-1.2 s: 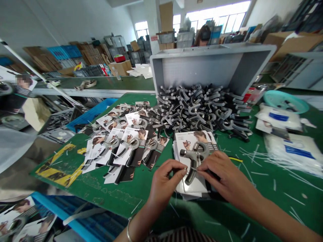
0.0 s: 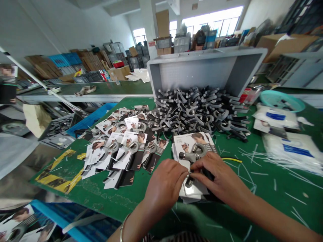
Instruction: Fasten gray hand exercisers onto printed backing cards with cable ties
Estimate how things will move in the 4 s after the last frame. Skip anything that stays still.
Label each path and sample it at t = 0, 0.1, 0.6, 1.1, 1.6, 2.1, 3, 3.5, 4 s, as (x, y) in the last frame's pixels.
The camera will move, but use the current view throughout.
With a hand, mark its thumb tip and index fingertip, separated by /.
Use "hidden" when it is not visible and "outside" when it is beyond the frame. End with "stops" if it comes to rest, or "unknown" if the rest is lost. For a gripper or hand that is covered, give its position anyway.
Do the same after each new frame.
gray hand exerciser: (194, 157) (194, 157) (195, 156) (195, 157) (194, 157) (193, 169) (181, 152) (180, 150) (180, 149)
printed backing card: (195, 163) (196, 163) (199, 161) (204, 162) (199, 159) (211, 173) (164, 150) (158, 151) (160, 149)
yellow-handled cutting pliers: (230, 161) (230, 161) (230, 161) (230, 161) (230, 161) (227, 169) (203, 152) (198, 147) (199, 148)
left hand: (186, 174)/(188, 176) (186, 176)/(188, 180) (191, 177)/(189, 182) (192, 174)/(190, 180) (187, 184)/(188, 169) (181, 170)/(178, 154) (170, 153)/(166, 143) (172, 151)/(169, 142) (171, 151)/(170, 142)
right hand: (192, 174)/(194, 174) (191, 175)/(193, 176) (192, 177)/(197, 183) (193, 177)/(195, 181) (195, 188)/(194, 192) (228, 177)/(226, 157) (217, 149)/(197, 138) (208, 138)/(187, 135) (207, 146)/(194, 142)

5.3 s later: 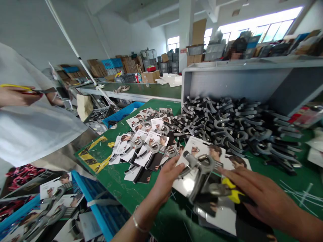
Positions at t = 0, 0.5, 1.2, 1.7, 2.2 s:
gray hand exerciser: (201, 169) (161, 183) hidden hidden hidden
printed backing card: (199, 172) (180, 186) (240, 165) stops
yellow-handled cutting pliers: (232, 192) (262, 212) (284, 218) stops
printed backing card: (237, 202) (237, 202) (237, 202) (221, 187) (207, 175)
white cable tie: hidden hidden hidden (300, 186) (301, 179)
left hand: (183, 163)/(184, 157) (162, 169)/(160, 161) (227, 149)/(221, 149) unknown
right hand: (242, 189)/(223, 171) (257, 217)/(255, 204) (300, 189)/(289, 183) (295, 185)/(300, 184) (305, 180)/(296, 182)

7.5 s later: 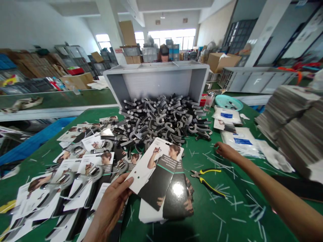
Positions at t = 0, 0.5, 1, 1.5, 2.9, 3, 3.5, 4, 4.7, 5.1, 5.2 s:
printed backing card: (155, 172) (141, 178) (139, 178) (146, 190) (146, 193) (147, 193) (144, 191) (138, 178) (163, 183) stops
gray hand exerciser: hidden hidden hidden hidden hidden hidden hidden hidden (191, 120) (155, 160) (157, 167)
white cable tie: hidden (210, 156) (211, 154) (180, 132) (125, 174) (126, 175) (126, 184) (125, 191) (157, 199) stops
left hand: (135, 179)/(136, 173) (123, 184)/(124, 177) (122, 183)/(124, 177) (124, 180)/(127, 177) (133, 185)/(135, 179) (136, 183)/(137, 176) (120, 183)/(123, 174) (124, 178)/(125, 170) (123, 178)/(126, 167) (138, 169)/(139, 153) (139, 176)/(142, 166)
right hand: (214, 150)/(214, 148) (209, 156)/(210, 155) (207, 150)/(210, 152) (184, 130)/(187, 129) (131, 169)/(132, 171) (131, 169)/(132, 170) (131, 181)/(131, 180) (176, 132)/(174, 130) (190, 123)/(194, 119) (168, 165)/(169, 161) (170, 172)/(171, 170)

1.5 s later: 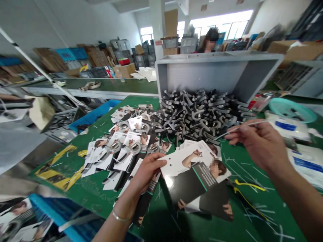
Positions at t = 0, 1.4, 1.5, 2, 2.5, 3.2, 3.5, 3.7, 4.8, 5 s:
printed backing card: (193, 177) (187, 180) (187, 180) (188, 177) (185, 164) (205, 177) (205, 177) (205, 177) (207, 179) (208, 179)
gray hand exerciser: hidden hidden hidden hidden hidden (238, 122) (201, 153) (200, 160) (204, 171) (205, 171)
white cable tie: (233, 131) (171, 157) (171, 158) (170, 166) (172, 171) (196, 190) (196, 190) (196, 190) (202, 195) (202, 195)
left hand: (167, 162)/(168, 160) (169, 169)/(171, 164) (171, 168)/(173, 162) (162, 164)/(162, 156) (169, 160)/(165, 153) (167, 160)/(166, 152) (184, 156)/(187, 142) (182, 163)/(186, 155) (203, 162)/(205, 162) (203, 162)/(205, 163)
right hand: (240, 130)/(242, 130) (172, 155)/(172, 156) (172, 154)/(172, 156) (172, 165)/(171, 164) (225, 131)/(219, 128) (237, 125)/(242, 121) (213, 162)/(213, 158) (213, 169)/(213, 167) (205, 170)/(207, 176) (206, 170)/(207, 176)

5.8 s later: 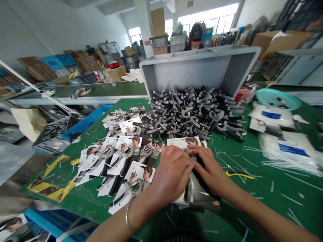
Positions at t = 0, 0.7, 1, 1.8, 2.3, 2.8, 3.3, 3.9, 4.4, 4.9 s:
yellow-handled cutting pliers: (236, 176) (236, 176) (236, 176) (236, 176) (236, 176) (236, 176) (236, 176) (236, 176) (231, 179) (257, 163)
printed backing card: (192, 174) (191, 175) (187, 171) (183, 171) (183, 172) (182, 172) (183, 172) (184, 171) (187, 173) (169, 162)
gray hand exerciser: (191, 169) (189, 169) (184, 164) (182, 165) (182, 166) (181, 165) (183, 164) (181, 164) (186, 165) (174, 158)
white cable tie: (194, 192) (191, 197) (180, 185) (178, 180) (181, 180) (180, 181) (179, 182) (176, 185) (181, 185) (167, 185)
left hand: (193, 167)/(194, 170) (198, 198)/(187, 178) (173, 193)/(172, 185) (176, 181)/(178, 179) (177, 183)/(177, 181) (177, 183)/(180, 183) (176, 185)/(176, 188) (174, 188)/(174, 171) (181, 174)/(166, 151) (166, 164)/(160, 152)
right hand: (193, 161)/(187, 155) (196, 162)/(192, 158) (191, 193)/(191, 192) (182, 182)/(180, 182) (186, 182)/(188, 186) (183, 183)/(184, 185) (181, 183)/(182, 184) (187, 191)/(186, 196) (235, 190)/(234, 171) (260, 160)/(248, 167)

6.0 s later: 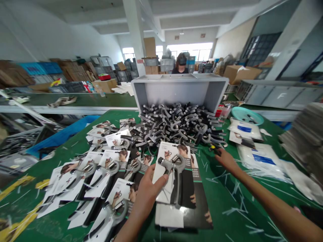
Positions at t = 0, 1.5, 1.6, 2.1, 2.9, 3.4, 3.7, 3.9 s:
yellow-handled cutting pliers: (215, 149) (185, 190) (181, 181) (173, 181) (204, 185) (207, 191) stops
printed backing card: hidden (145, 148) (144, 146) (140, 149) (117, 211) (117, 201) stops
gray hand exerciser: hidden (144, 149) (144, 147) (141, 151) (115, 204) stops
printed backing card: (194, 205) (194, 205) (194, 205) (194, 205) (194, 205) (170, 183) (172, 186) (174, 182)
right hand: (212, 154)/(212, 153) (194, 194)/(186, 173) (191, 188)/(184, 167) (185, 185)/(178, 170) (204, 189)/(207, 180) (200, 161)/(197, 162) (195, 153)/(196, 152) (193, 152)/(194, 149)

